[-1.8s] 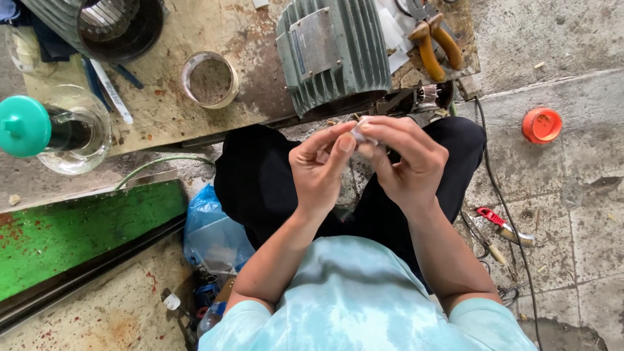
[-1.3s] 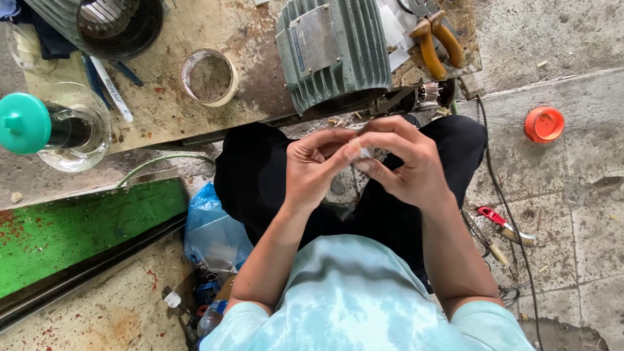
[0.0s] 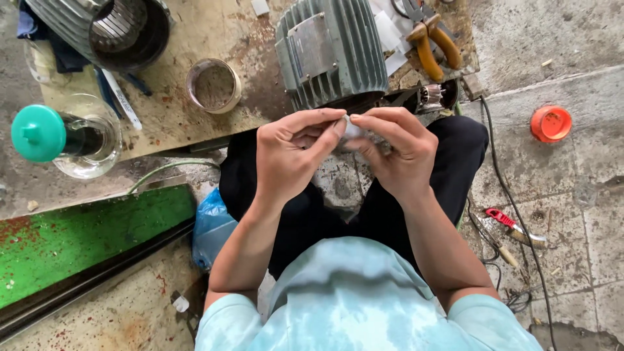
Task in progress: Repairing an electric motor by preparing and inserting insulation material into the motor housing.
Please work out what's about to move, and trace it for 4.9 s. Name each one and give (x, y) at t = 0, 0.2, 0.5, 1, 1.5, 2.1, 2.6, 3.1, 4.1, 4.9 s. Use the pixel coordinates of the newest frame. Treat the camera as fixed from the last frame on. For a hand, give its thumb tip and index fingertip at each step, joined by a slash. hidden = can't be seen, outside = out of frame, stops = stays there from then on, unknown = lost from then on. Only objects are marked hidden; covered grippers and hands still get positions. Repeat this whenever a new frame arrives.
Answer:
green finned motor housing: (331, 51) (331, 51) (331, 51) (331, 51) (361, 50) (313, 50) (303, 53) (300, 57) (300, 55) (286, 56)
white insulation paper piece: (354, 131) (358, 126) (353, 131) (346, 126) (344, 114) hidden hidden hidden hidden hidden
left hand: (344, 131)/(341, 114) (348, 128)/(344, 115) (343, 131)/(340, 122) (351, 86)/(352, 77) (364, 68)/outside (346, 82)/(269, 2) (338, 81)/(243, 15) (340, 78)/(243, 20) (330, 72)/(236, 14) (321, 79)/(223, 11)
right hand: (343, 141)/(356, 120) (343, 133)/(355, 111) (343, 135)/(348, 121) (348, 136)/(353, 122) (346, 122)/(349, 115) (324, 106)/(330, 101) (326, 96)/(324, 81) (321, 107)/(322, 87) (311, 101)/(322, 87) (320, 85)/(322, 71)

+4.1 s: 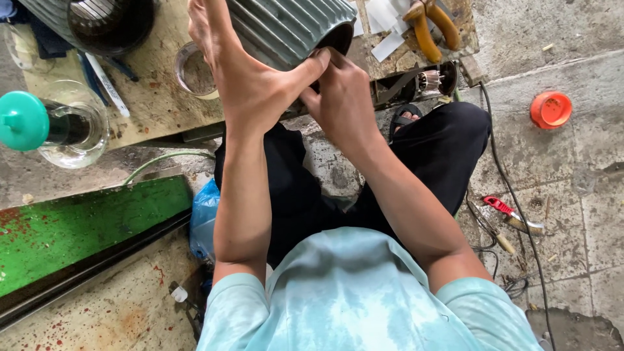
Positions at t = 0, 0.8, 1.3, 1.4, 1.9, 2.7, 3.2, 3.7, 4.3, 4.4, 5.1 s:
green finned motor housing: (288, 29) (273, 29) (343, 27) (347, 24) (298, 40) stops
white insulation paper piece: hidden hidden hidden hidden (386, 111) (364, 124) (366, 115) (369, 124) (369, 121) (367, 123) (339, 105)
left hand: (321, 50)/outside (310, 57)/outside (350, 45)/outside (350, 46)/outside (386, 137)/(390, 114) (355, 125)/(357, 114) (354, 124)/(363, 111) (365, 125)/(365, 114) (365, 127)/(362, 118) (364, 126)/(361, 121) (339, 114)/(335, 90)
right hand: (301, 81)/(313, 66) (310, 65)/(312, 48) (354, 88)/(378, 54) (363, 83)/(374, 60) (394, 116)/(403, 104) (368, 127)/(371, 119) (371, 109)/(372, 116) (376, 123)/(380, 121) (373, 123)/(380, 125) (370, 122)/(375, 126) (419, 23)/outside

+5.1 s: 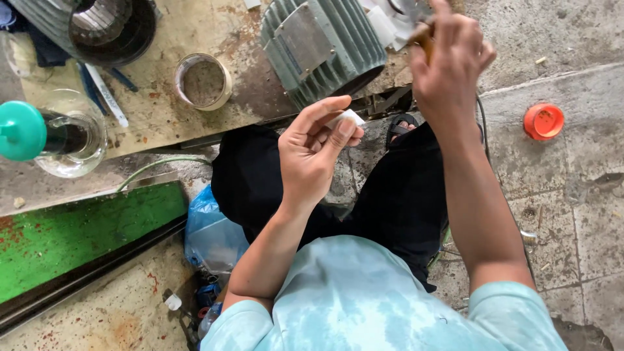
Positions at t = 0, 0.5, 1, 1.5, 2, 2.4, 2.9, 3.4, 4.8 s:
orange-handled pliers: (422, 31) (385, 151) (387, 144) (424, 126) (418, 134) (419, 143) (422, 145) (426, 143) (377, 159)
white insulation paper piece: (349, 119) (355, 124) (347, 122) (371, 135) (372, 150) (373, 148) (378, 140) (376, 137) (348, 135)
left hand: (349, 127)/(346, 105) (352, 130)/(347, 113) (357, 129)/(347, 106) (364, 144)/(363, 125) (367, 151)/(368, 138) (367, 146)/(369, 135) (370, 143)/(373, 136) (374, 140)/(373, 134) (347, 145)/(347, 126)
right hand: (419, 40)/(431, 2) (370, 168)/(357, 136) (358, 151)/(366, 123) (395, 133)/(390, 118) (378, 147)/(379, 142) (375, 153)/(378, 149) (376, 144)/(382, 145) (378, 142)/(382, 144) (352, 176)/(347, 145)

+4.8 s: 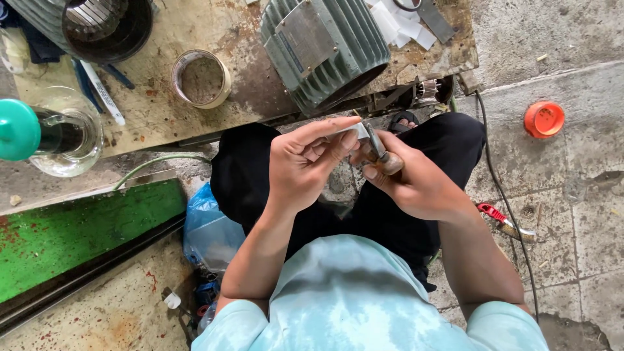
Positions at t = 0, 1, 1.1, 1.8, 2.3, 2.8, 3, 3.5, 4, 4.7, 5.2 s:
orange-handled pliers: (384, 156) (437, 32) (424, 34) (419, 37) stops
white insulation paper piece: (356, 131) (358, 125) (358, 127) (380, 142) (383, 147) (374, 133) (375, 137) (377, 150) (377, 140) (360, 146) (360, 122)
left hand: (355, 141)/(356, 121) (347, 131)/(353, 111) (348, 133)/(355, 112) (381, 145)/(380, 124) (372, 150)/(382, 143) (367, 144)/(359, 131) (372, 145)/(365, 132) (373, 147)/(375, 136) (366, 143)/(364, 131) (360, 145)/(353, 134) (331, 127)/(323, 116)
right hand: (357, 172)/(352, 140) (424, 55)/(448, 19) (401, 55)/(429, 19) (387, 136)/(389, 127) (389, 138)/(385, 135) (378, 138)/(381, 129) (387, 131)/(388, 124) (381, 141)/(387, 135) (392, 137)/(386, 118) (361, 149)/(358, 141) (363, 128)/(366, 119)

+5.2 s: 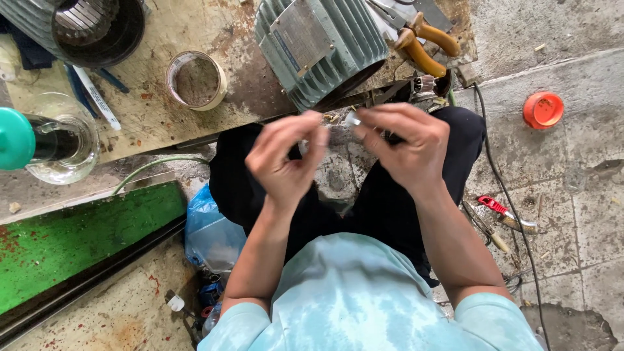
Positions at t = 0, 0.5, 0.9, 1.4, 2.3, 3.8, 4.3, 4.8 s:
green finned motor housing: (321, 47) (318, 40) (338, 22) (353, 21) (350, 21) (349, 29) (341, 30) (340, 29)
white insulation paper piece: (352, 120) (360, 89) hidden hidden hidden hidden hidden hidden
left hand: (323, 126)/(315, 115) (337, 89)/(242, 11) (377, 67)/outside (383, 57)/outside (381, 55)/outside (370, 62)/outside (367, 56)/outside unknown
right hand: (356, 126)/(358, 117) (368, 98)/(369, 86) (366, 77)/(368, 89) (367, 63)/(373, 76) (367, 61)/(368, 63) (371, 52)/(374, 51) (356, 50)/(367, 54) (362, 76)/(391, 63)

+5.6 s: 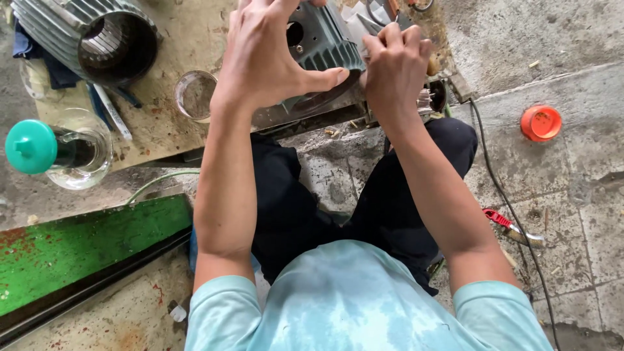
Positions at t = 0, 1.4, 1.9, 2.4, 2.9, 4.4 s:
green finned motor housing: (314, 51) (294, 74) stops
orange-handled pliers: (375, 26) (375, 26) (375, 26) (375, 26) (375, 26) (395, 61)
white insulation paper piece: hidden (359, 151) (356, 157) (354, 150) hidden (342, 133)
left hand: (339, 70)/(320, 1) (353, 150)/(355, 137) (344, 158)/(348, 151) (343, 160)/(348, 154) (349, 151)/(344, 146) (339, 145)/(335, 125)
right hand: (377, 47)/(373, 43) (370, 149)/(368, 145) (361, 162)/(361, 153) (356, 153)/(358, 150) (352, 147)/(355, 146) (374, 70)/(404, 28)

